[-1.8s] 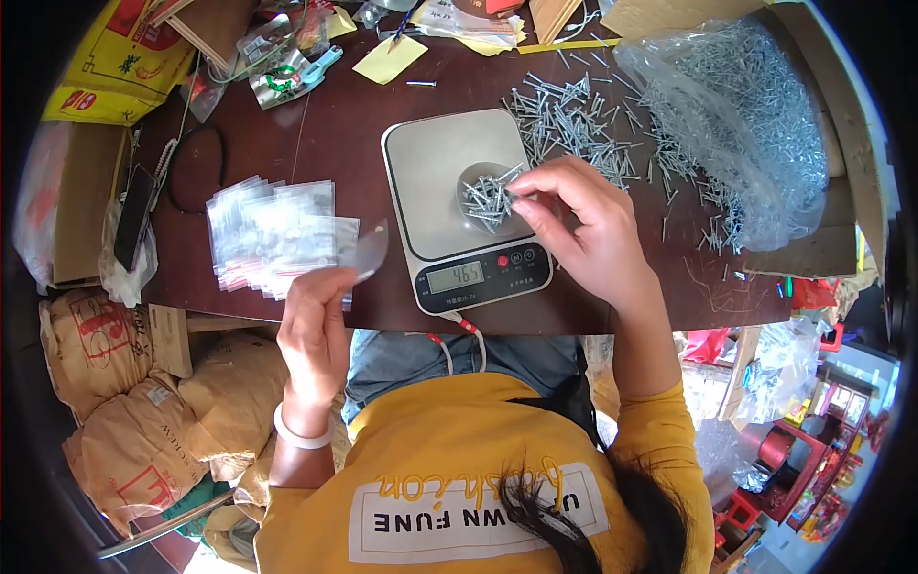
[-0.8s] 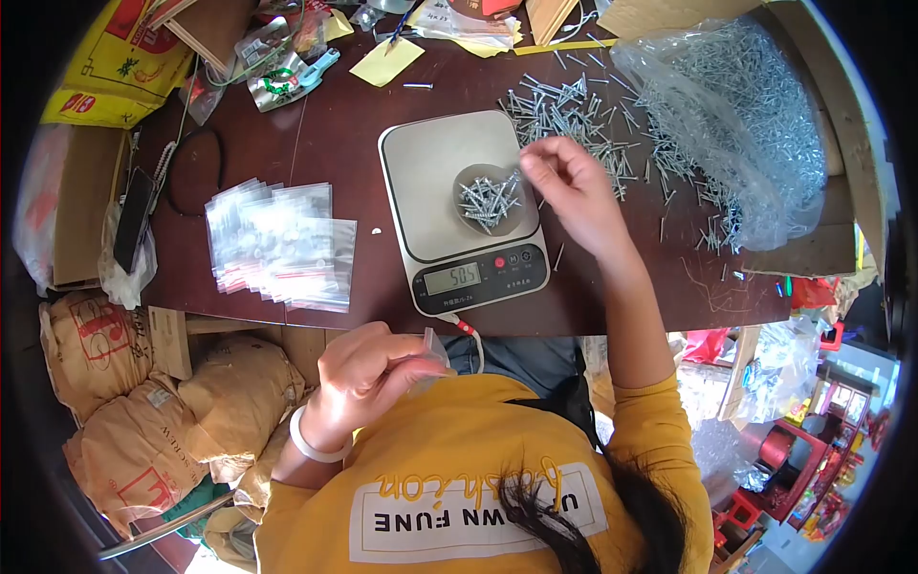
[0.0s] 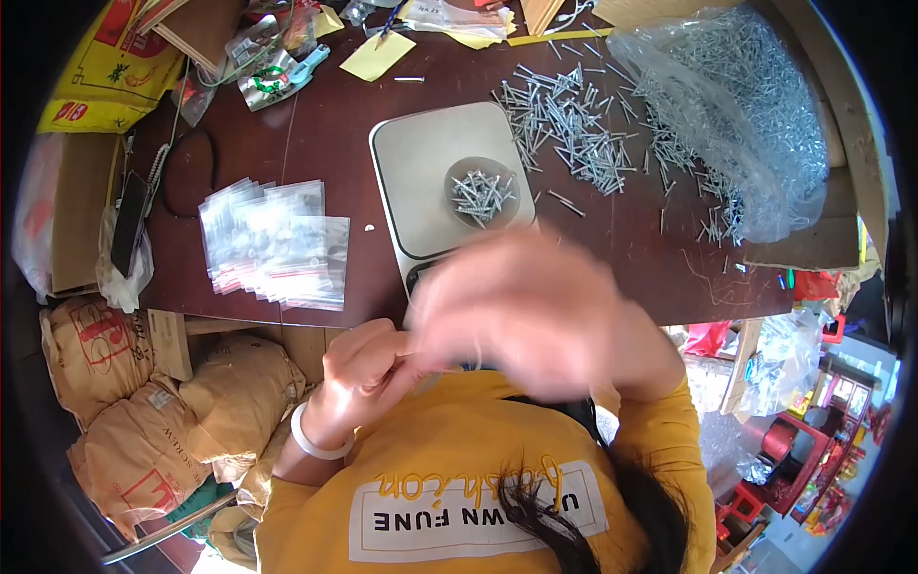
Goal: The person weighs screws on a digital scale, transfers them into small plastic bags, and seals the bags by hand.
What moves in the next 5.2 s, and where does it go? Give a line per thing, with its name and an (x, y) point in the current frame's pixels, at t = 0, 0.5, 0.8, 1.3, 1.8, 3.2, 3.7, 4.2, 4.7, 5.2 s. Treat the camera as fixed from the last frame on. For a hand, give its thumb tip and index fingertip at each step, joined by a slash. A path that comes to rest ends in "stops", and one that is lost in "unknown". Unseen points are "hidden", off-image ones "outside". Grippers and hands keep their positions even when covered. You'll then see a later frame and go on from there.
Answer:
small clear zip bag: (427, 376) (437, 349) (437, 350) (473, 407) (432, 321) (467, 305) (464, 359) (584, 351) hidden hidden
bunch of silver screws: (480, 195) (480, 195) (480, 195) (480, 195) (480, 195) (477, 299) (458, 362) (587, 353) hidden hidden
bunch of silver screws: hidden hidden hidden hidden hidden hidden hidden hidden (591, 148) (617, 122)
left hand: (445, 363)/(431, 349) (448, 365)/(431, 355) (451, 368)/(433, 350) (472, 415)/(463, 401) (431, 354)/(421, 351) (456, 319)/(461, 300) (480, 359)/(479, 355) (435, 337)/(423, 336) (396, 306)/(388, 298) (405, 298)/(394, 281)
right hand: (473, 339)/(434, 351) outside (618, 542)/(604, 526) (485, 395)/(495, 389) (493, 224)/(519, 158) (498, 311)/(510, 304) (477, 371)/(519, 355) (603, 342)/(622, 345) (564, 170)/(596, 133) (599, 120)/(598, 109)

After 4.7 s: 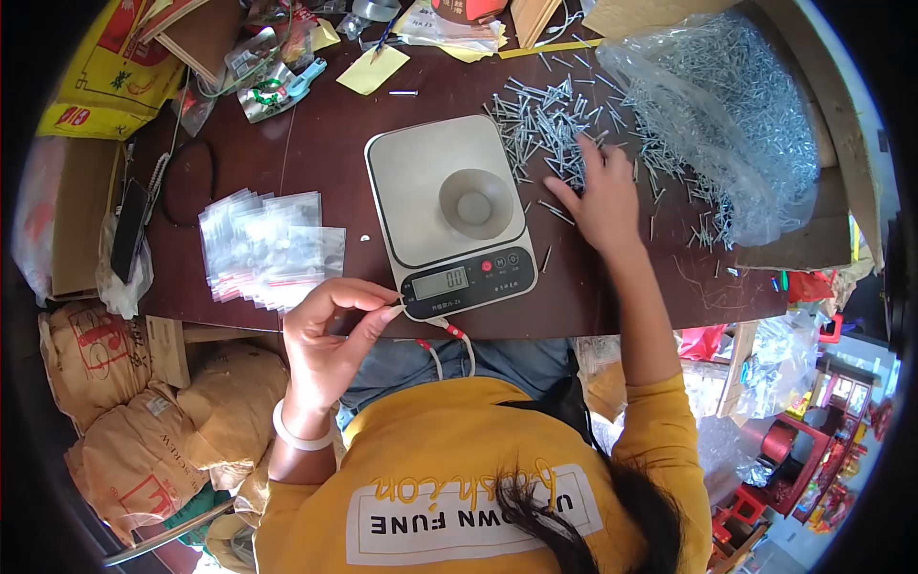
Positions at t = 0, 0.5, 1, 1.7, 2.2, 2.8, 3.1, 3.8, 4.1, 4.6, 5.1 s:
small translucent plastic cup: (475, 204) (475, 204) (475, 204) (475, 204) (475, 204) (475, 204) (475, 204) (475, 204) (475, 204) (481, 251) (475, 304)
small clear zip bag: (321, 258) (321, 258) (321, 258) (326, 266) (334, 254) (346, 255) (355, 272) (473, 353) (439, 305) (433, 297) (430, 313)
bunch of silver screws: (581, 158) (606, 132) (488, 189) (471, 200) (471, 200) (471, 200) (471, 200) (471, 200) (471, 200) (477, 250) (456, 268)
left hand: (390, 312)/(383, 305) (399, 305)/(388, 288) (492, 240)/(443, 135) (319, 297)/(327, 278) (345, 314)/(352, 286) (334, 294)/(341, 278) (318, 308)/(345, 267) (470, 387)/(441, 377) (442, 367)/(425, 351) (453, 319)/(456, 306) (467, 332)/(470, 316)
right hand: (554, 180)/(585, 143) (587, 131)/(587, 119) (464, 193)/(466, 167) (588, 226)/(586, 215) (570, 212)/(568, 198) (498, 177)/(506, 166) (521, 250)/(508, 235) (507, 297)/(514, 299) (518, 220)/(531, 148) (495, 291)/(465, 222) (501, 325)/(425, 279)

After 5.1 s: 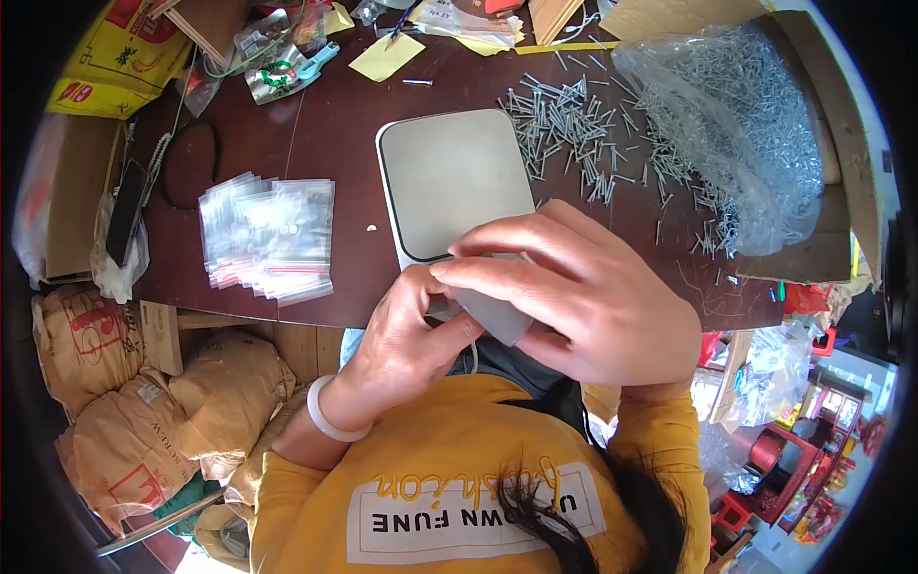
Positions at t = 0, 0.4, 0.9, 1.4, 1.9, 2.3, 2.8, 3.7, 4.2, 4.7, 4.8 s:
small translucent plastic cup: (495, 301) (498, 189) (486, 184) (486, 184) (486, 184) (486, 184) (486, 184) (486, 184) (496, 206) (476, 196) (476, 196)
small clear zip bag: (448, 309) (455, 278) (472, 352) (501, 365) hidden hidden hidden hidden hidden hidden hidden
bunch of silver screws: (472, 263) (454, 276) (472, 355) (500, 364) hidden hidden hidden hidden hidden hidden hidden
bunch of silver screws: hidden hidden hidden hidden hidden (560, 127) (561, 155) (617, 134) (521, 148) (474, 199) (474, 199)
left hand: (477, 328)/(482, 313) (443, 314)/(459, 301) (486, 356)/(490, 338) (468, 372)/(468, 363) (427, 343)/(427, 337) (412, 333)/(411, 328) (404, 329)/(404, 325) (437, 291)/(439, 272) (491, 249)/(475, 228) (408, 242)/(400, 218) (359, 246)/(352, 225)
right hand: (517, 324)/(447, 274) (503, 233)/(515, 151) (515, 355)/(514, 349) (519, 389)/(569, 372) (585, 295)/(594, 267) (526, 198)/(532, 131) (543, 162)/(543, 134) (624, 108)/(604, 108) (493, 125)/(487, 131) (538, 164)/(524, 156) (582, 157)/(560, 152)

